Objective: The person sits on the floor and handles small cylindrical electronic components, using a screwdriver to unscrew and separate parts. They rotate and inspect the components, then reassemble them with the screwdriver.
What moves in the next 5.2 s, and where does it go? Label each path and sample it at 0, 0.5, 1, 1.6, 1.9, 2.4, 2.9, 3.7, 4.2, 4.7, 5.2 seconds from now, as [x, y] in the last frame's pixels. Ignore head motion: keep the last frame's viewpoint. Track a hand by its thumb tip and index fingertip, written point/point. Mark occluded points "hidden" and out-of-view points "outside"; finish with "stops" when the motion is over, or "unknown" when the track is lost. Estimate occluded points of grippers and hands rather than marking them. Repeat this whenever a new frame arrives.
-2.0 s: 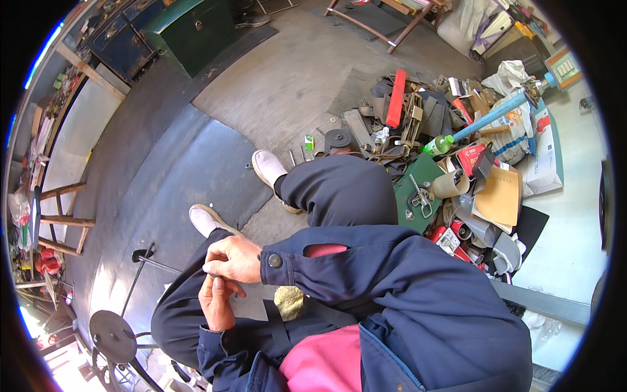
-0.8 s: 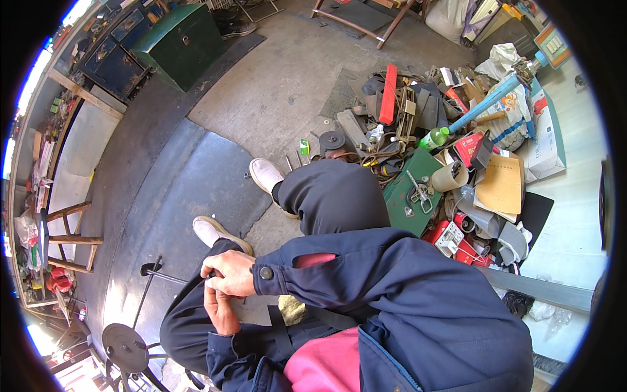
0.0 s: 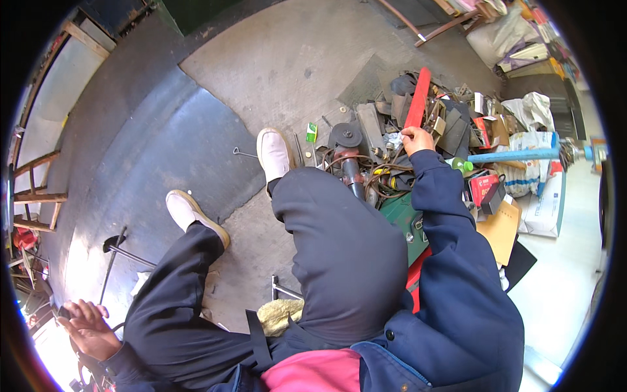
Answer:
brass lock cylinder: hidden hidden hidden [351, 97] [212, 259] [221, 319] [230, 305] [233, 308] [232, 305] [231, 299] [237, 309]
black-handled screwdriver: [65, 314] hidden hidden [87, 329] [133, 338] [217, 340] [225, 327] hidden hidden [224, 324] [230, 332]
left hand: [60, 315]/[72, 304] [67, 301]/[68, 287] [74, 303]/[71, 296] [77, 331]/[84, 319] [189, 330]/[194, 319] [231, 335]/[213, 322] [235, 319]/[226, 307] [216, 316]/[238, 316] [218, 315]/[237, 315] [230, 315]/[231, 311] [239, 322]/[233, 317]
right hand: [403, 136]/[403, 131] [397, 134]/[392, 124] [398, 139]/[398, 130] [359, 90]/[349, 77] [210, 248]/[195, 229] [224, 314]/[216, 300] [231, 299]/[231, 288] [228, 291]/[245, 295] [229, 292]/[238, 292] [231, 284]/[237, 286] [231, 291]/[232, 299]

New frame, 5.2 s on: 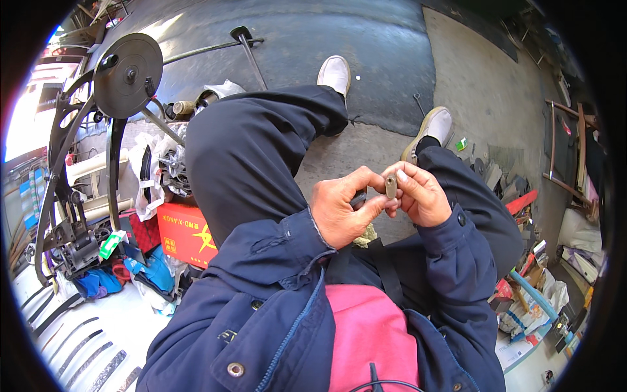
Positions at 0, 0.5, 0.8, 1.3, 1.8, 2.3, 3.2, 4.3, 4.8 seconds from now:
brass lock cylinder: [391, 187] [385, 176] [383, 171] [386, 170] [388, 169] [386, 167] [384, 167] stops
black-handled screwdriver: [358, 199] [351, 191] [344, 183] [344, 184] [345, 184] [344, 182] [339, 179] [331, 169] [339, 173]
left hand: [386, 198]/[385, 190] [379, 189]/[377, 161] [377, 184]/[372, 163] [376, 180]/[372, 171] [374, 184]/[371, 169] [374, 180]/[370, 170] [368, 171]/[369, 168] [352, 158]/[351, 158] [365, 168]/[362, 164]
right hand: [402, 170]/[385, 176] [406, 166]/[391, 171] [406, 167]/[391, 164] [408, 166]/[393, 164] [408, 169]/[393, 159] [405, 172]/[392, 160] [396, 175]/[390, 155] stops

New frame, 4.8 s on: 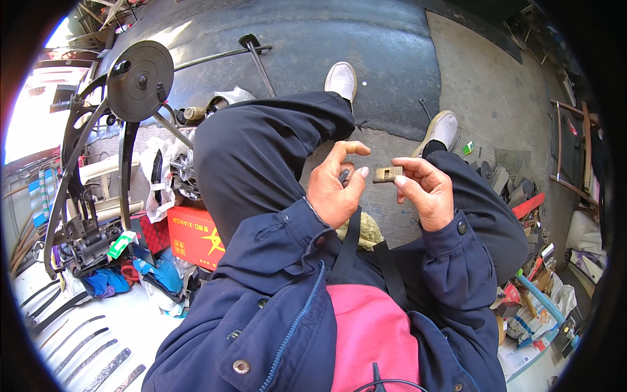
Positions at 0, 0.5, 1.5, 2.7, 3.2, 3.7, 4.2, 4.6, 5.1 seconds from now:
black-handled screwdriver: [344, 176] [359, 192] hidden hidden hidden hidden [354, 184] stops
left hand: [369, 171]/[366, 167] [380, 188]/[376, 180] [381, 183]/[382, 190] [378, 184]/[385, 184] [372, 177]/[385, 188] [371, 178]/[383, 169] [375, 181]/[380, 171] [375, 180]/[380, 180] [377, 182]/[381, 179]
right hand: [397, 181]/[393, 163] [393, 184]/[389, 167] [399, 182]/[400, 162] [388, 189]/[390, 171] [392, 183]/[389, 166] [397, 180]/[391, 166] [406, 167]/[400, 174] [407, 164]/[403, 183] [404, 169]/[400, 176]

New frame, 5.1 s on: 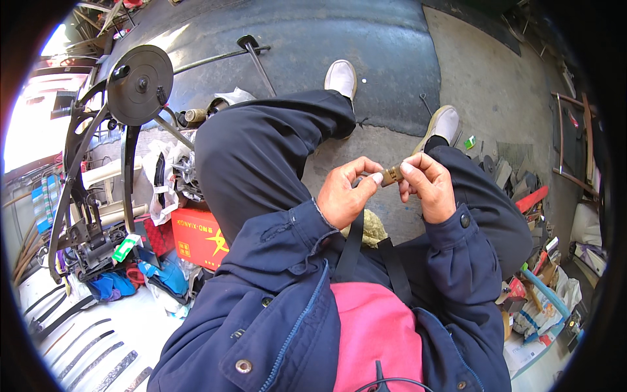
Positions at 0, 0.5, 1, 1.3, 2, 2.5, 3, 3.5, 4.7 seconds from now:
left hand: [379, 179]/[382, 176] [381, 179]/[381, 176] [364, 160]/[363, 173] [369, 161]/[378, 169] [385, 181]/[386, 163] [387, 183]/[384, 159] [389, 193]/[390, 168] [389, 190]/[387, 165] [372, 165]/[376, 157]
right hand: [405, 164]/[402, 172] [395, 174]/[396, 178] [410, 163]/[405, 171] [413, 160]/[406, 164] [413, 159]/[407, 160] [403, 170]/[393, 164] [400, 176]/[384, 164] [398, 180]/[384, 163] [398, 177]/[388, 155]

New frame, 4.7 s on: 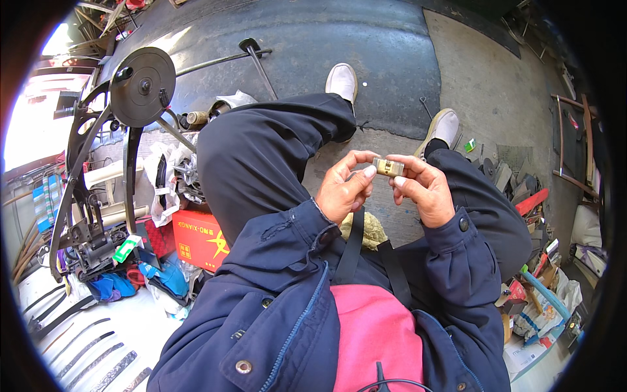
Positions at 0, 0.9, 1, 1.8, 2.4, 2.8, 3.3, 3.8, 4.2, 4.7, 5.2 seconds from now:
brass lock cylinder: [388, 168] [387, 180] [387, 180] [389, 177] [390, 173] [390, 172] [376, 172] [367, 170] [369, 175] [364, 179] [380, 152]
black-handled screwdriver: [353, 176] [366, 203] [366, 203] [366, 202] hidden hidden hidden [354, 188] [355, 193] [355, 187] [355, 182]
left hand: [372, 167]/[377, 160] [378, 173]/[387, 193] [378, 172]/[388, 194] [378, 171]/[389, 194] [377, 167]/[391, 193] [379, 169]/[396, 187] [367, 171]/[373, 193] [354, 156]/[368, 177] [360, 157]/[375, 171] [358, 164]/[373, 181] [361, 161]/[374, 161]
right hand: [398, 180]/[388, 159] [395, 180]/[387, 164] [396, 179]/[388, 165] [398, 175]/[393, 171] [403, 170]/[397, 170] [404, 169]/[395, 168] [380, 174]/[371, 156] [381, 163]/[376, 156] [362, 187]/[365, 175] [361, 193]/[359, 177] [381, 158]/[374, 139]

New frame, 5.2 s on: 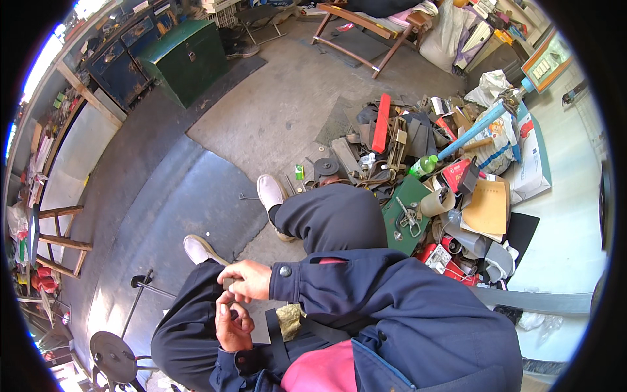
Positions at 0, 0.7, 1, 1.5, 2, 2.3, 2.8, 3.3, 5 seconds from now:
brass lock cylinder: [228, 284] [308, 149] [379, 147] hidden hidden hidden hidden hidden hidden
black-handled screwdriver: [233, 315] [137, 311] [140, 295] hidden hidden hidden hidden hidden [220, 278]
left hand: [220, 305]/[231, 292] [139, 308]/[121, 287] [137, 305]/[130, 288] [154, 320]/[149, 309] [157, 322]/[151, 313] [158, 322]/[151, 313] [165, 332]/[158, 324] [164, 326]/[156, 318] [214, 276]/[201, 263]
right hand: [230, 288]/[220, 281] [314, 161]/[300, 140] [380, 154]/[372, 142] [388, 153]/[385, 147] [416, 129]/[414, 129] [406, 141]/[406, 139] [373, 132]/[371, 127] [286, 159]/[275, 158] [207, 255]/[203, 257]

